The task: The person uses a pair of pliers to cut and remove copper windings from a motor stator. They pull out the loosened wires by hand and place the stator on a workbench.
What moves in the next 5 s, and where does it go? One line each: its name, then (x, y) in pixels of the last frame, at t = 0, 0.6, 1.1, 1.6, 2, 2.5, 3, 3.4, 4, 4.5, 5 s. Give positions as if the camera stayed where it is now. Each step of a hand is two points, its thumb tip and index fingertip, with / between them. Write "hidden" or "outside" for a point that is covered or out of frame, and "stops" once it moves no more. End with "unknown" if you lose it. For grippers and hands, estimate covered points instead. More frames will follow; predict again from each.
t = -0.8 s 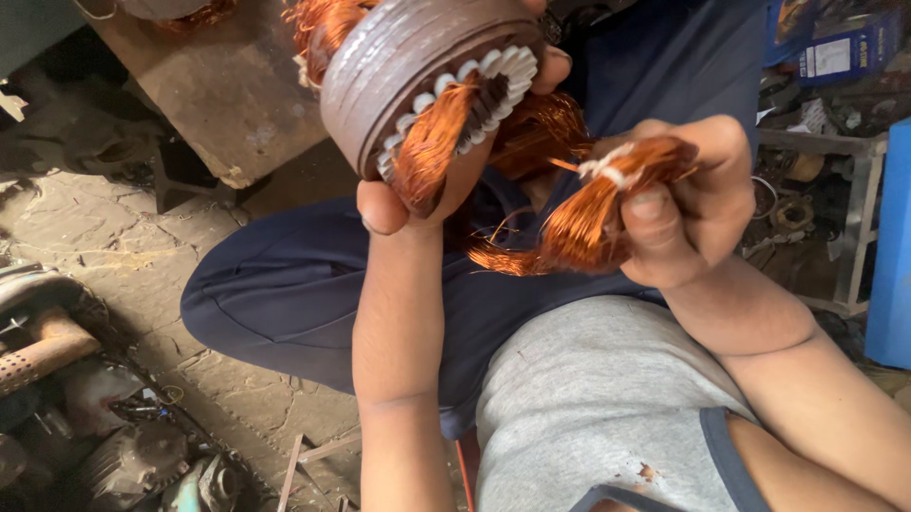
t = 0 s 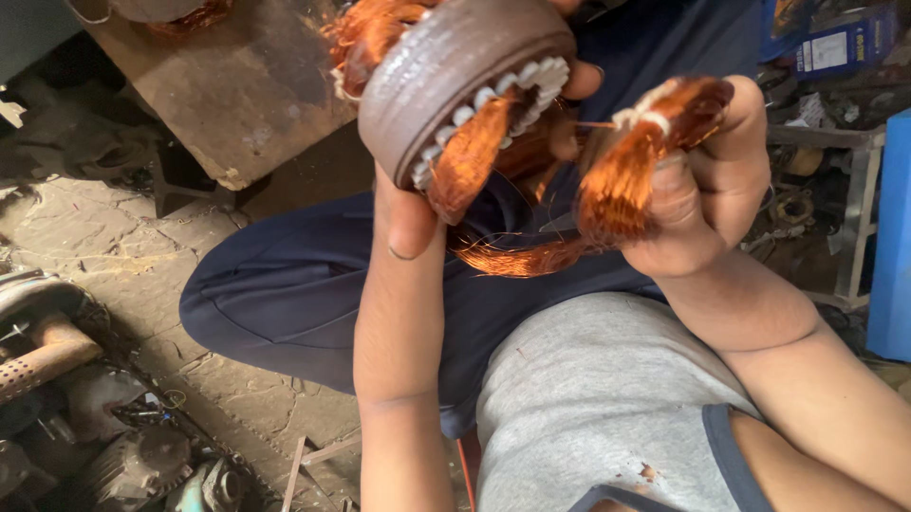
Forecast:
motor stator with copper winding: (464, 94) (456, 84) (402, 145) (282, 245) (236, 231) hidden (275, 42) (317, 28) (374, 62) (353, 40) (353, 40)
tied copper wire bundle: (633, 164) (618, 164) (625, 100) (627, 39) outside outside (575, 97) (541, 11) (525, 70) (561, 62) (529, 155)
left hand: (367, 196)/outside (348, 212)/(496, 15) (546, 235)/(353, 77) (484, 273)/(255, 127) (476, 247)/(228, 117) (294, 279)/outside (275, 18)/outside outside/(321, 8) (418, 83)/(294, 18) (402, 88)/outside (422, 125)/(397, 62)
right hand: (657, 162)/(670, 124) (649, 166)/(657, 139) (628, 125)/(634, 102) (664, 13)/(647, 6) outside outside (646, 55)/(643, 47) outside (516, 73)/outside (618, 14)/outside (551, 121)/(564, 73)

